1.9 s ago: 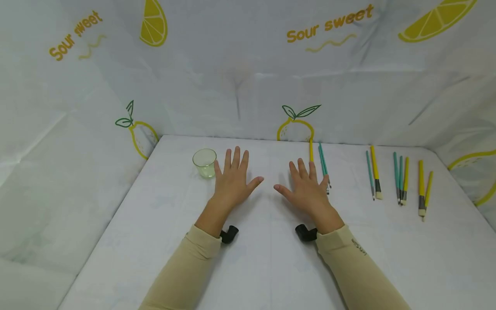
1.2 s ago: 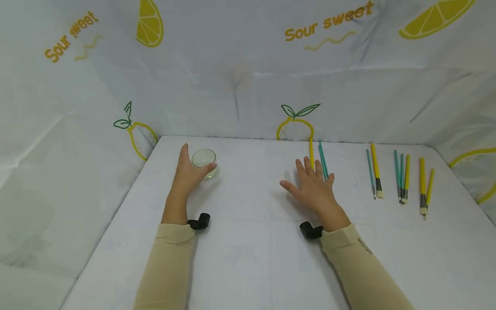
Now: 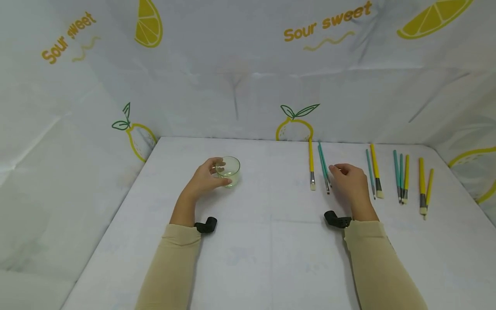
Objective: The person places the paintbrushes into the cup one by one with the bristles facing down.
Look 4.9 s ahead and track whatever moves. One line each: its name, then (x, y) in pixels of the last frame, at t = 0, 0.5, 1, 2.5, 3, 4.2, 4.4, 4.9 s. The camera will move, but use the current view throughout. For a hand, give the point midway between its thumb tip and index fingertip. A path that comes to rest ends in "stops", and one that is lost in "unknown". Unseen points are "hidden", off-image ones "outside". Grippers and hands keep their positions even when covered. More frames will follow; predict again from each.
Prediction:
small clear green glass cup: (228, 171) (245, 176) stops
thin teal paintbrush: (325, 164) (325, 164) (325, 164) (321, 162) (312, 147) (252, 148) (249, 153) (246, 158)
left hand: (233, 170) (249, 175) (242, 167) stops
right hand: (340, 166) (334, 163) (333, 163) (333, 164) (323, 148) (260, 150) (257, 155) (252, 160)

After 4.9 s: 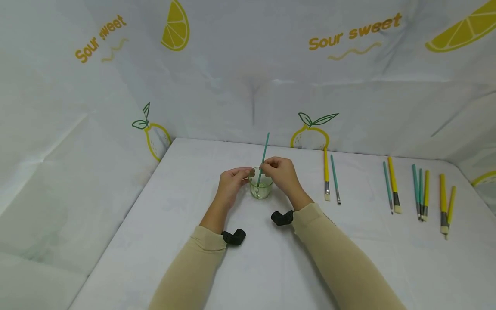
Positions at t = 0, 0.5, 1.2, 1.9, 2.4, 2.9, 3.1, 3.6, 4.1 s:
right hand: (268, 166) (267, 165) (285, 158) (331, 152) (345, 167) (343, 175) stops

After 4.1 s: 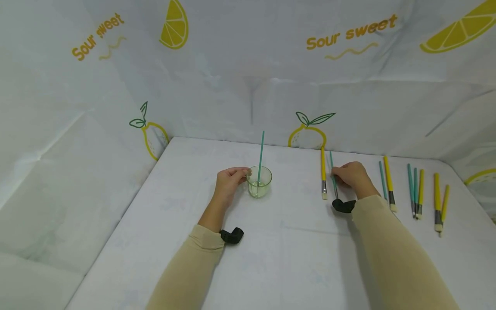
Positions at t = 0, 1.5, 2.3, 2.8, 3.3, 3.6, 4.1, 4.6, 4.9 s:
teal flat-tip paintbrush: (334, 177) (305, 139) (272, 150) (267, 159) (264, 163) stops
right hand: (342, 175) (309, 142) (277, 151) (272, 160) (270, 164) (269, 163) (268, 164) (273, 161) (289, 155)

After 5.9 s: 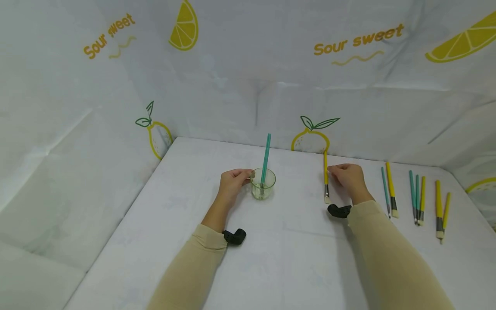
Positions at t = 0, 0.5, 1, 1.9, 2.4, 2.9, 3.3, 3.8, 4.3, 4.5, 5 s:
yellow paintbrush: (325, 177) (326, 177) (325, 176) (324, 169) (314, 152) (297, 135) (278, 151) (272, 159) (269, 162) stops
right hand: (336, 169) (333, 173) (331, 176) (329, 169) (318, 153) (297, 140) (281, 154) (276, 162) stops

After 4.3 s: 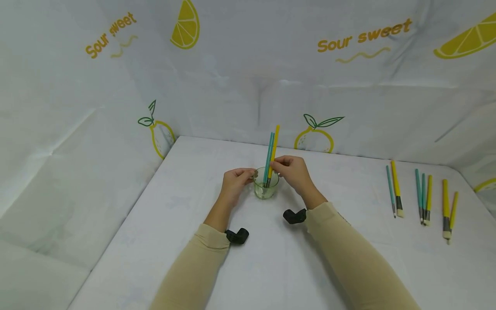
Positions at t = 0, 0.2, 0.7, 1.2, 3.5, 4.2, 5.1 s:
thick yellow paintbrush: (397, 189) (397, 189) (397, 189) (397, 189) hidden (379, 160) (333, 150)
right hand: (277, 163) (276, 163) (277, 163) (294, 160) unknown

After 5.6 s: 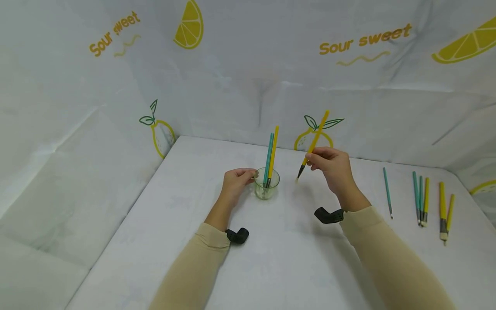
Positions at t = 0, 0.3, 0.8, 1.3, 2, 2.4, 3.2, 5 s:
thick yellow paintbrush: (312, 146) (306, 143) (286, 150) (278, 159) (271, 161) (265, 161) stops
right hand: (314, 153) (307, 149) (288, 155) (282, 163) (275, 166) (272, 166) (272, 166) (399, 190)

